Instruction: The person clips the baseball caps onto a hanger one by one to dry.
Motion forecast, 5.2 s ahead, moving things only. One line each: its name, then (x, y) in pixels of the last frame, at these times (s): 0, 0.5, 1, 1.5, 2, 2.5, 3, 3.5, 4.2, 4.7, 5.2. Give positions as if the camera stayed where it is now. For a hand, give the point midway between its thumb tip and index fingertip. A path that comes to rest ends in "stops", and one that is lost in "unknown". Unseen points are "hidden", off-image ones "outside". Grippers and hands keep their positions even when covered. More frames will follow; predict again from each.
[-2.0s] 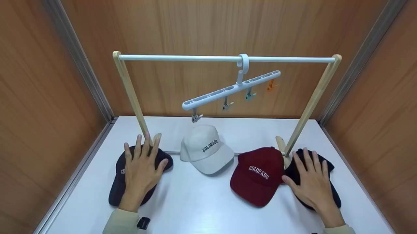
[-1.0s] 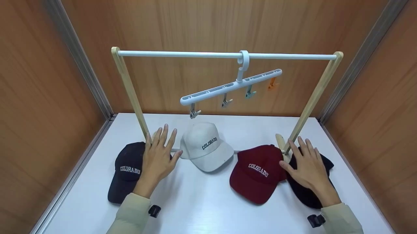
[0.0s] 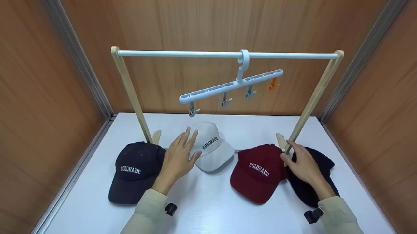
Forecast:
left hand: (196, 142) (200, 143) (209, 143) (216, 141) (223, 142) (229, 143) (230, 145) (234, 145) (239, 146) (243, 148) (247, 147)
right hand: (282, 147) (280, 146) (280, 146) (281, 146) (281, 146) (278, 146) (275, 147) (274, 147) stops

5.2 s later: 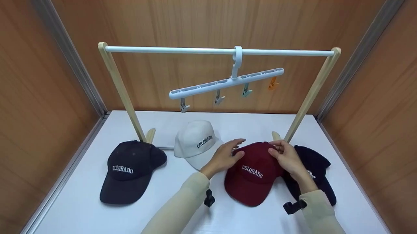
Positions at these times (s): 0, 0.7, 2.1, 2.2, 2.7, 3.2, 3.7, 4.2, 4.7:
maroon Colorado baseball cap: (252, 173) (255, 173) (256, 170) (255, 169) (255, 167) (256, 160) (258, 153) (260, 149) (261, 146)
left hand: (241, 146) (249, 144) (251, 143) (251, 143) (254, 143) (256, 140) (259, 138) (260, 134) (261, 129)
right hand: (266, 147) (265, 146) (265, 145) (266, 145) (268, 145) (270, 143) (272, 139) (275, 136) (275, 131)

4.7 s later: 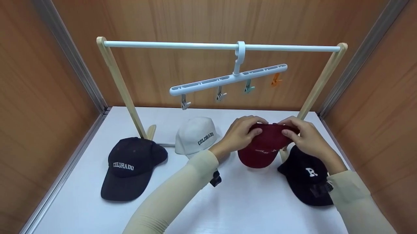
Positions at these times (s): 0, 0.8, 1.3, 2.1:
maroon Colorado baseball cap: (263, 144) (269, 139) (268, 137) (267, 134)
left hand: (263, 127) (268, 123) (266, 120) (265, 114)
right hand: (277, 129) (284, 125) (282, 122) (283, 116)

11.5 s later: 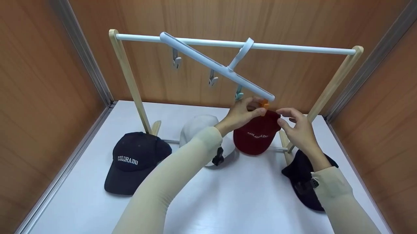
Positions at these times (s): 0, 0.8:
left hand: (262, 106) (249, 113)

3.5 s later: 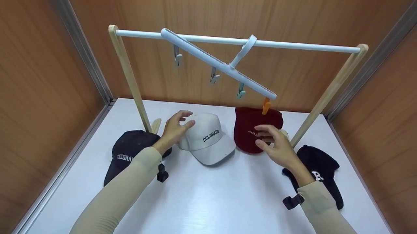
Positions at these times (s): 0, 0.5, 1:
right hand: (253, 135) (250, 139) (245, 142)

